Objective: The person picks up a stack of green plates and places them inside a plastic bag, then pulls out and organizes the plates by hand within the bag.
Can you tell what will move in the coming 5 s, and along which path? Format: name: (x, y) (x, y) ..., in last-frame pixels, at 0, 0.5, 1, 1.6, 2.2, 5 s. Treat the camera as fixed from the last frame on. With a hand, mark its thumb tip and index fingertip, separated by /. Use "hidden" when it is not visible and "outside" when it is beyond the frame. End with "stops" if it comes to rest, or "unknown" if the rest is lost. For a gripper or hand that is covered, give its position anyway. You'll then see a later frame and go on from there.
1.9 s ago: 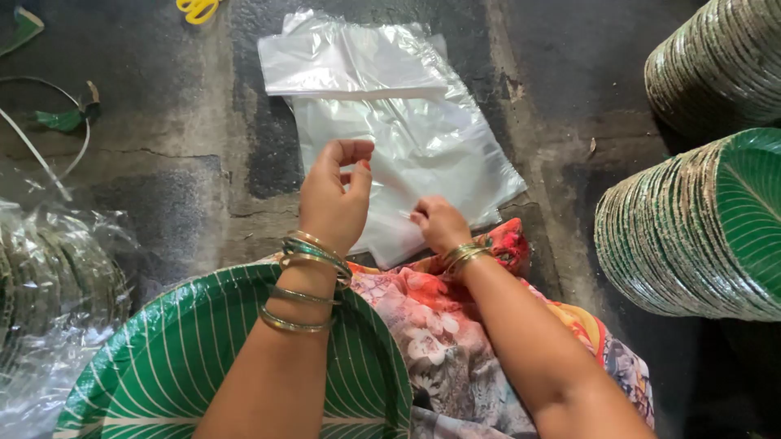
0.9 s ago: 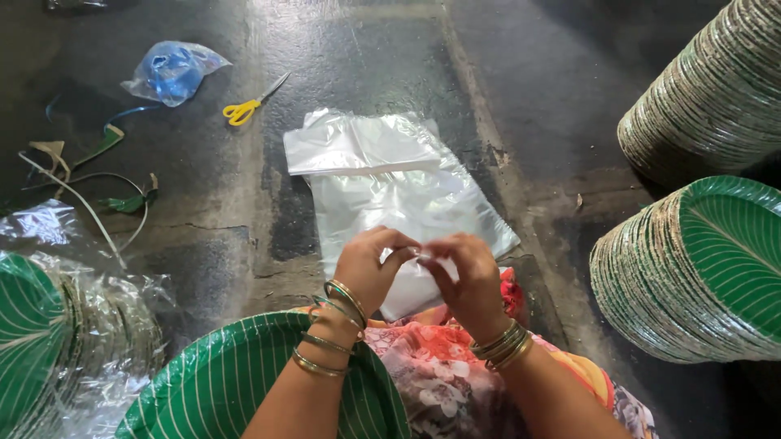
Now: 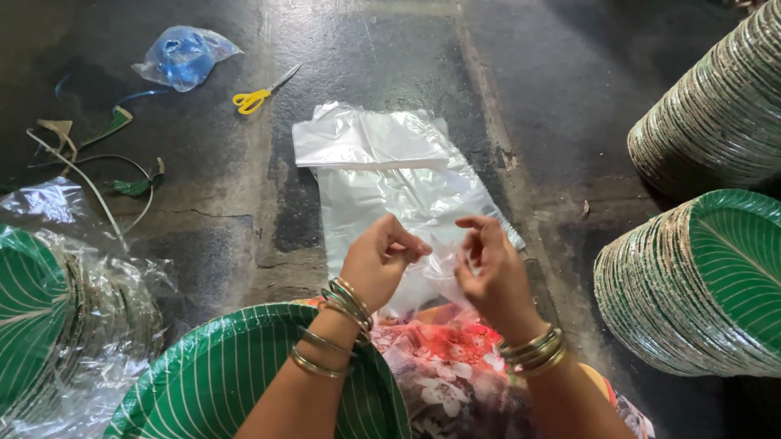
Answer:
clear plastic bag: (433, 274) (429, 275) (512, 238) (403, 246) (269, 271) hidden
left hand: (415, 252)/(412, 245) (420, 245)/(409, 201) (382, 231)/(390, 215) (276, 233)/(315, 221) (119, 354)/(172, 296) unknown
right hand: (451, 263)/(454, 232) (471, 244)/(447, 228) (625, 221)/(618, 185) (511, 247)/(509, 203) (379, 287)/(339, 265) outside

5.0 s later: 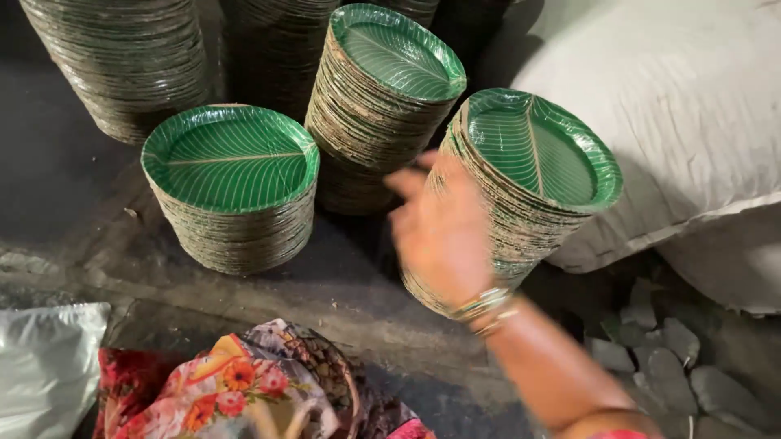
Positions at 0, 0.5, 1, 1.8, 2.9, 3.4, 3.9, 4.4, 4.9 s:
stack of green leaf-pattern plates: (539, 149) (518, 139) (481, 118) outside hidden outside outside outside outside
small bunch of green plates: (229, 156) (229, 156) (229, 156) (229, 156) (229, 156) (229, 156) (215, 164) (219, 162) (146, 349)
right hand: (402, 221)/(394, 182) (480, 181)/(491, 169) (495, 145)/(509, 119) outside outside (259, 370)/(239, 353) (214, 234)/(207, 209) (220, 218)/(207, 197) (257, 414)/(237, 393)

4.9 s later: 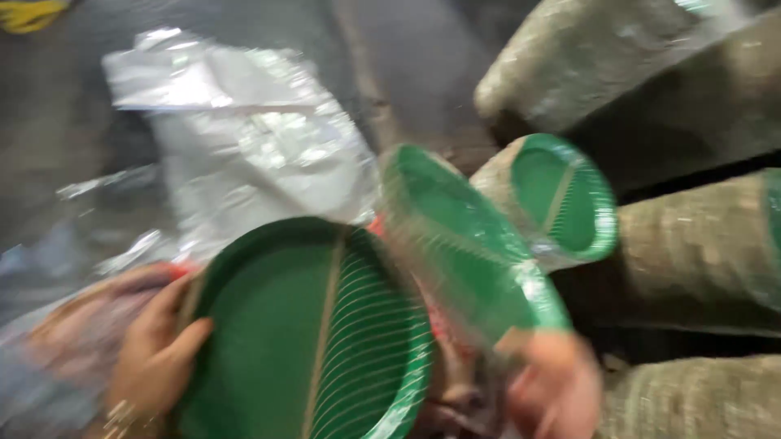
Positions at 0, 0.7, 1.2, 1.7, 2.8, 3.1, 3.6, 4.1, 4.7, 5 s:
stack of green leaf-pattern plates: (305, 341) (372, 370) (454, 365) (465, 368) (443, 359) (205, 380) outside (102, 364) stops
small bunch of green plates: (470, 250) (405, 356) (481, 360) (508, 366) hidden hidden hidden hidden hidden hidden
clear plastic bag: hidden hidden hidden hidden hidden (291, 167) (291, 167) (291, 167) (286, 177) (315, 190)
left hand: (207, 325)/(206, 276) (315, 419)/(339, 301) (384, 407)/(412, 332) (422, 434)/(374, 323) (391, 430)/(387, 335) outside (194, 179)/(179, 131) (177, 145)/(167, 124) (296, 182)/(293, 131) (349, 216)/(312, 154)
right hand: (505, 368)/(520, 343) (406, 431)/(426, 395) (496, 425)/(528, 428) (485, 418)/(492, 406) (398, 423)/(469, 365) outside outside (267, 216)/(290, 193) (335, 172)/(332, 156) (362, 179)/(344, 150)

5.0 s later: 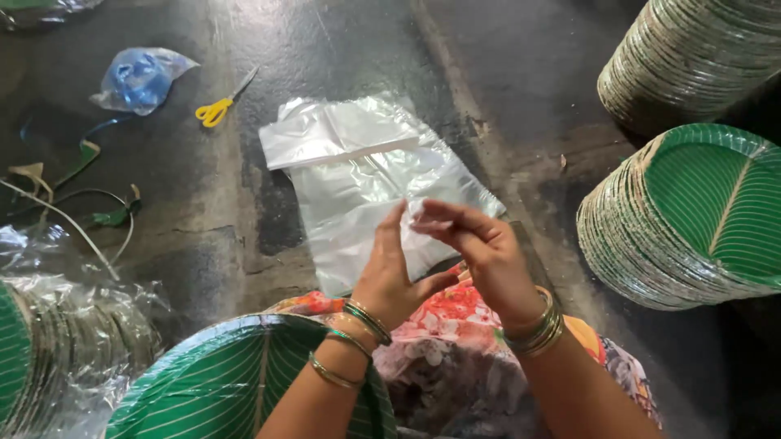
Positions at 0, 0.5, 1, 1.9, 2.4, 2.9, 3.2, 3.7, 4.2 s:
stack of green leaf-pattern plates: (250, 402) (250, 402) (250, 402) (250, 402) (250, 402) (250, 402) (250, 402) (250, 402) outside
clear plastic bag: (409, 244) (418, 261) (429, 276) (418, 279) (429, 273) (429, 239) (383, 257) (215, 305) (266, 436)
left hand: (444, 267)/(404, 210) (401, 244)/(391, 213) (426, 248)/(414, 259) (405, 242)/(404, 235) (427, 248)/(384, 194) (297, 215)/(290, 187) (231, 250)/(224, 240) (119, 377)/(139, 315) outside/(182, 430)
right hand: (453, 231)/(433, 205) (449, 231)/(449, 218) (442, 241)/(447, 248) (437, 254)/(447, 234) (462, 259)/(434, 201) (538, 217)/(517, 181) (503, 221)/(490, 209) (358, 298)/(309, 278) (453, 409)/(449, 396)

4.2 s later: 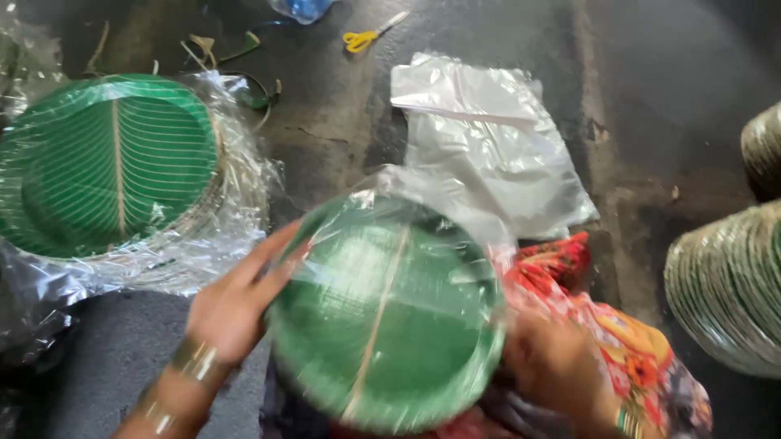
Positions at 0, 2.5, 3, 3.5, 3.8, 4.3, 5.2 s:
stack of green leaf-pattern plates: (386, 311) hidden hidden hidden (160, 124) stops
clear plastic bag: (397, 262) hidden hidden hidden (197, 128) stops
stack of green leaf-pattern plates: hidden outside outside (759, 290) (527, 301) (532, 290) (532, 291)
right hand: (508, 338)/(510, 325) outside outside outside outside/(554, 373) (563, 421)/(589, 365) (539, 421)/(546, 360)

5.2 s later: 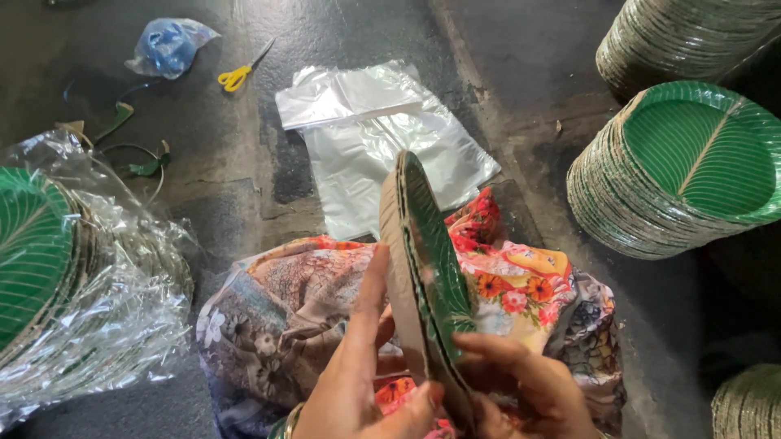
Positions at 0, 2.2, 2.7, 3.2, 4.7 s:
stack of green leaf-pattern plates: (427, 287) hidden (375, 268) (368, 271) (416, 288)
small bunch of green plates: (708, 149) (695, 149) (633, 148) (423, 278) hidden
right hand: (472, 399)/(465, 341) (642, 185)/(653, 170) (662, 194)/(697, 180) (426, 376)/(415, 359) (778, 218)/outside

